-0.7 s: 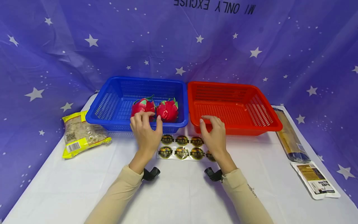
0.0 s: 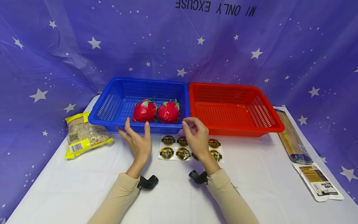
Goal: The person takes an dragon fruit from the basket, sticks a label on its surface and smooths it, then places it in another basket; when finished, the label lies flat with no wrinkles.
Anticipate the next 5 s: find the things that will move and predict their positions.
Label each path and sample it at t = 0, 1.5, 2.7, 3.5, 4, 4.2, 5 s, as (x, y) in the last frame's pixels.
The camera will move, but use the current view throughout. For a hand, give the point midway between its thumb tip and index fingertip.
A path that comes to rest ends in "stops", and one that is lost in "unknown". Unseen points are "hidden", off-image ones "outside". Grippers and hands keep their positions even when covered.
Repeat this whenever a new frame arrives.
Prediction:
pink dragon fruit with green leaves: (168, 112) (168, 112) (165, 114) (164, 114) (164, 111) (165, 109) (179, 117)
right hand: (182, 121) (171, 99) (168, 105) (164, 106) (162, 103) (164, 99) (183, 106)

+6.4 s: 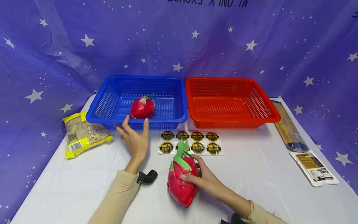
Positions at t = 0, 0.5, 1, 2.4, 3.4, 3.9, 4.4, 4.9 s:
left hand: (136, 118) (136, 118) (135, 118) (149, 124) (161, 136) (162, 140) stops
right hand: (185, 165) (186, 163) (190, 164) (218, 149) (222, 144) (220, 147) (219, 150) (218, 150)

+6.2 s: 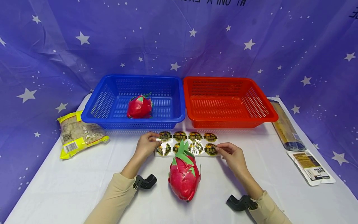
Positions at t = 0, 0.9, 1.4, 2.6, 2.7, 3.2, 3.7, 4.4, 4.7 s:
pink dragon fruit with green leaves: (185, 177) (185, 177) (185, 177) (185, 181) (185, 181) (185, 182) (184, 178) (186, 162) (186, 161)
round black and gold label sticker: (211, 149) (214, 149) (214, 149) (214, 149) (213, 149) (213, 149) (213, 149) (211, 151) (204, 157)
left hand: (159, 140) (159, 140) (162, 135) (183, 163) (183, 164) (186, 166) (186, 161) (187, 146) (190, 146)
right hand: (216, 148) (218, 147) (218, 147) (218, 148) (218, 148) (218, 148) (217, 148) (215, 149) (209, 156)

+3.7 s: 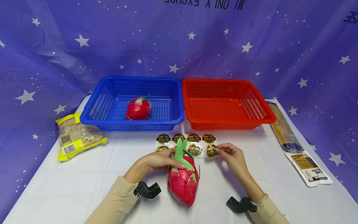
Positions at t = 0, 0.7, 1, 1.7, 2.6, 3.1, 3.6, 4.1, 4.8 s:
pink dragon fruit with green leaves: (183, 179) (184, 163) (185, 163) stops
round black and gold label sticker: (212, 151) (210, 152) (203, 158) (184, 174) (186, 173) (188, 171) stops
left hand: (184, 163) (186, 147) (189, 147) (192, 150) (192, 150) (188, 146) stops
right hand: (216, 149) (214, 151) (207, 157) (189, 173) (191, 168) (191, 159) (191, 158) (194, 157) (191, 159)

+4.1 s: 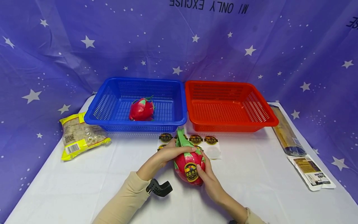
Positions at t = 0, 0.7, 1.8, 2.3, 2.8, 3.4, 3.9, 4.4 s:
right hand: (197, 158) (194, 160) (190, 164) (190, 165) (193, 165) (196, 161) (198, 159) (198, 158)

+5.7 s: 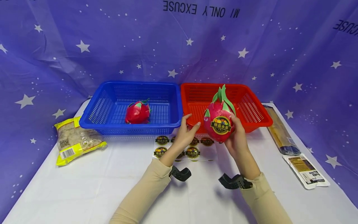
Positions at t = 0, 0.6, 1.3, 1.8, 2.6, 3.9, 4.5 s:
pink dragon fruit with green leaves: (219, 121) (210, 102) (201, 113) stops
round black and gold label sticker: (221, 126) (209, 99) (198, 110) (197, 114) stops
left hand: (195, 118) (195, 119) (196, 120) (196, 120) (196, 120) (149, 124) (122, 120)
right hand: (228, 112) (215, 93) (200, 105) (198, 110) (200, 106) (203, 97) (165, 107)

